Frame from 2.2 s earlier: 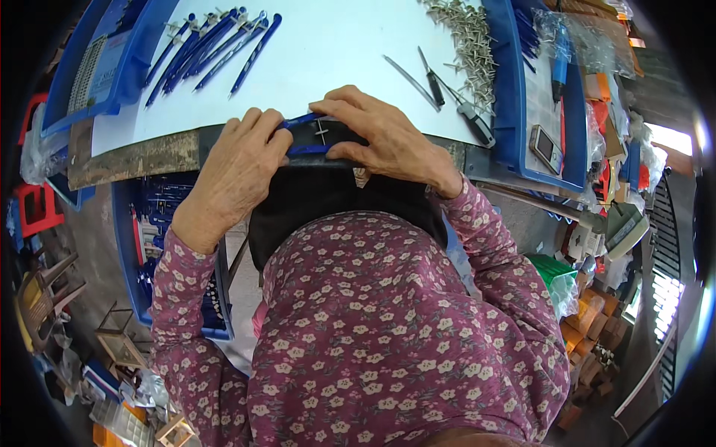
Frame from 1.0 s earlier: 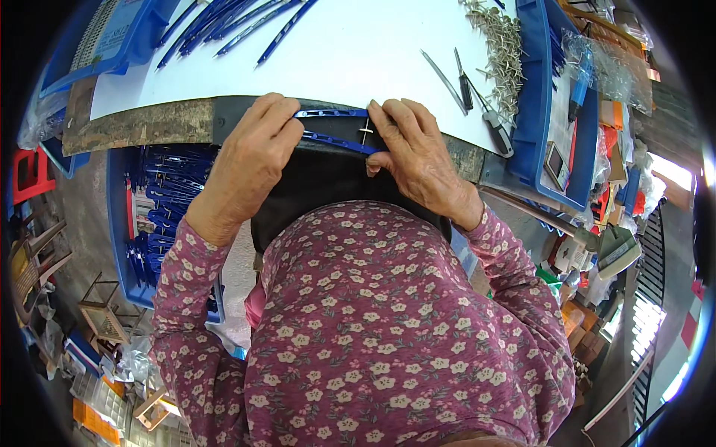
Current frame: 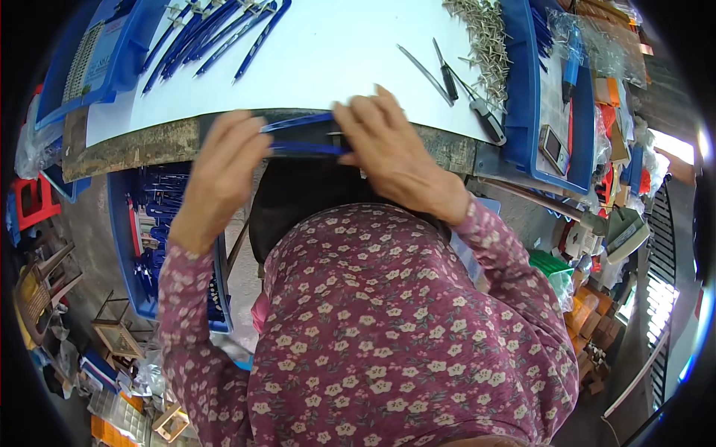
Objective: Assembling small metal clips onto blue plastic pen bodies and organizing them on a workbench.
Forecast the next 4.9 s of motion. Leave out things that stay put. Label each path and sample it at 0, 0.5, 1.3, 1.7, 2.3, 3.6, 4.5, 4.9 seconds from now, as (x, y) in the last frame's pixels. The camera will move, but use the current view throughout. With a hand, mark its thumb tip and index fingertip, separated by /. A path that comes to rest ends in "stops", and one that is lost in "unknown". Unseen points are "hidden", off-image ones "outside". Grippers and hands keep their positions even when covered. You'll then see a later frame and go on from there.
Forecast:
blue two-piece plastic clip with metal pin: (301, 134) (207, 153) (224, 149) (298, 131) (335, 128) (288, 139) (325, 134) (303, 131)
left hand: (254, 152)/(260, 134) (179, 181)/(178, 166) (185, 173)/(190, 159) (247, 149)/(254, 134) (289, 137)/(295, 125) (240, 156)/(244, 144) (269, 146)/(274, 132) (258, 143)/(267, 125)
right hand: (342, 160)/(334, 108) (256, 155)/(247, 118) (276, 154)/(266, 125) (335, 154)/(332, 116) (376, 152)/(373, 113) (330, 152)/(328, 125) (365, 150)/(361, 123) (348, 144)/(342, 120)

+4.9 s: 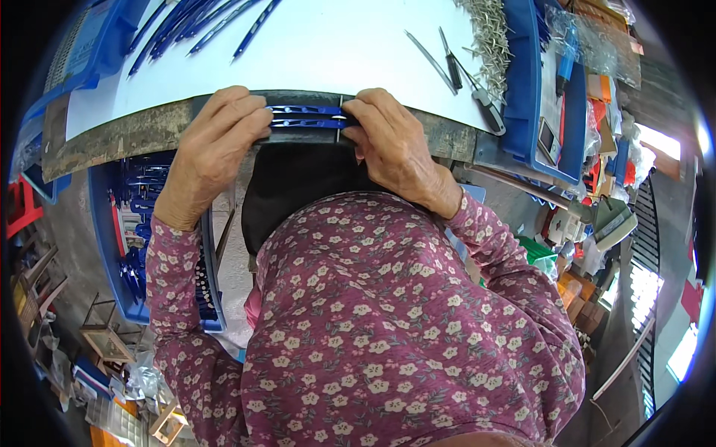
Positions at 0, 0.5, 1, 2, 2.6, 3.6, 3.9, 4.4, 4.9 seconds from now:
blue two-piece plastic clip with metal pin: (304, 116) (224, 117) (225, 140) (308, 52) (347, 9) (369, 10) (373, 12) (383, 21) (381, 23)
left hand: (254, 129)/(266, 109) (181, 136)/(183, 118) (201, 176)/(196, 145) (322, 109)/(316, 97) (367, 51)/(365, 43) (381, 47)/(376, 41) (383, 49)/(379, 42) (385, 58)/(382, 52) (384, 60)/(379, 55)
right hand: (350, 131)/(347, 105) (272, 127)/(265, 105) (274, 116)/(255, 100) (333, 21)/outside (370, 3)/outside (385, 8)/outside outside/(374, 2) outside/(380, 15) (368, 10)/(377, 7)

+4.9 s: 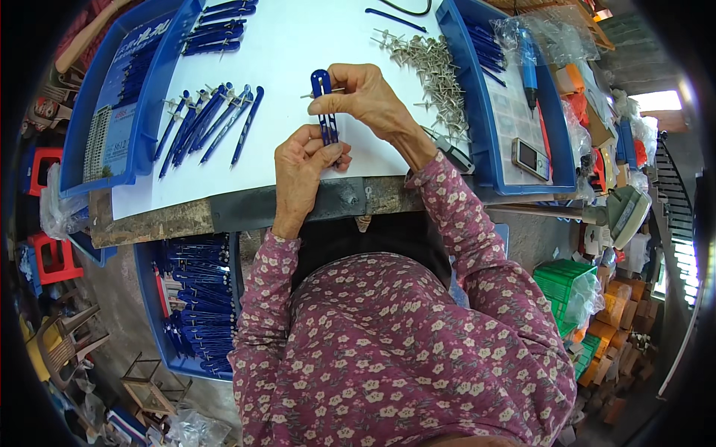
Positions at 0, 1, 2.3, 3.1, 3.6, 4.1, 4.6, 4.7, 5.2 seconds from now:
blue two-piece plastic clip with metal pin: (327, 115) (318, 114) (326, 110) (300, 108) (264, 18) (221, 17) (220, 21) (229, 16) hidden
left hand: (339, 144)/(337, 140) (332, 139)/(332, 133) (335, 134)/(335, 129) (291, 103)/(308, 106) (275, 100)/(308, 103) (303, 105)/(321, 107) (307, 107)/(323, 109) stops
right hand: (311, 110)/(318, 104) (311, 108)/(307, 93) (310, 68)/(332, 100) (314, 80)/(308, 78) (275, 30)/(281, 20) (238, 18)/(238, 8) (233, 24)/(237, 10) (236, 19)/(242, 7) (233, 63)/(238, 59)

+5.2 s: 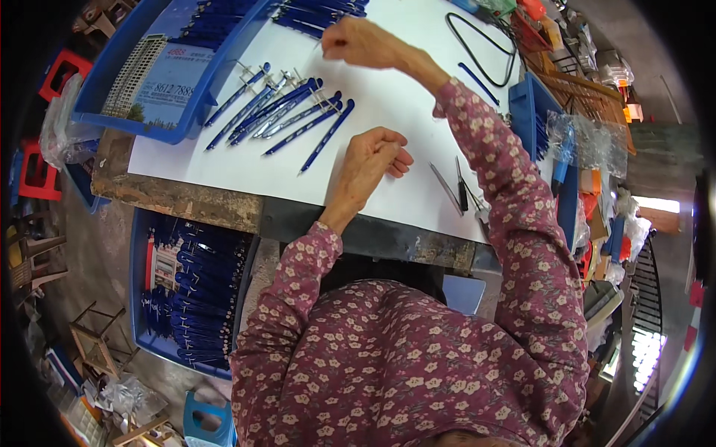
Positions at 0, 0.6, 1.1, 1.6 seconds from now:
plain blue plastic strip: (328, 136) (323, 154) (360, 160) (369, 174)
left hand: (400, 145)/(405, 146) (377, 154)/(381, 149) (345, 157)/(354, 145) (349, 171)/(368, 158)
right hand: (330, 56)/(335, 54) (371, 135)/(365, 123) (468, 170)/(463, 160) (530, 156)/(529, 147)

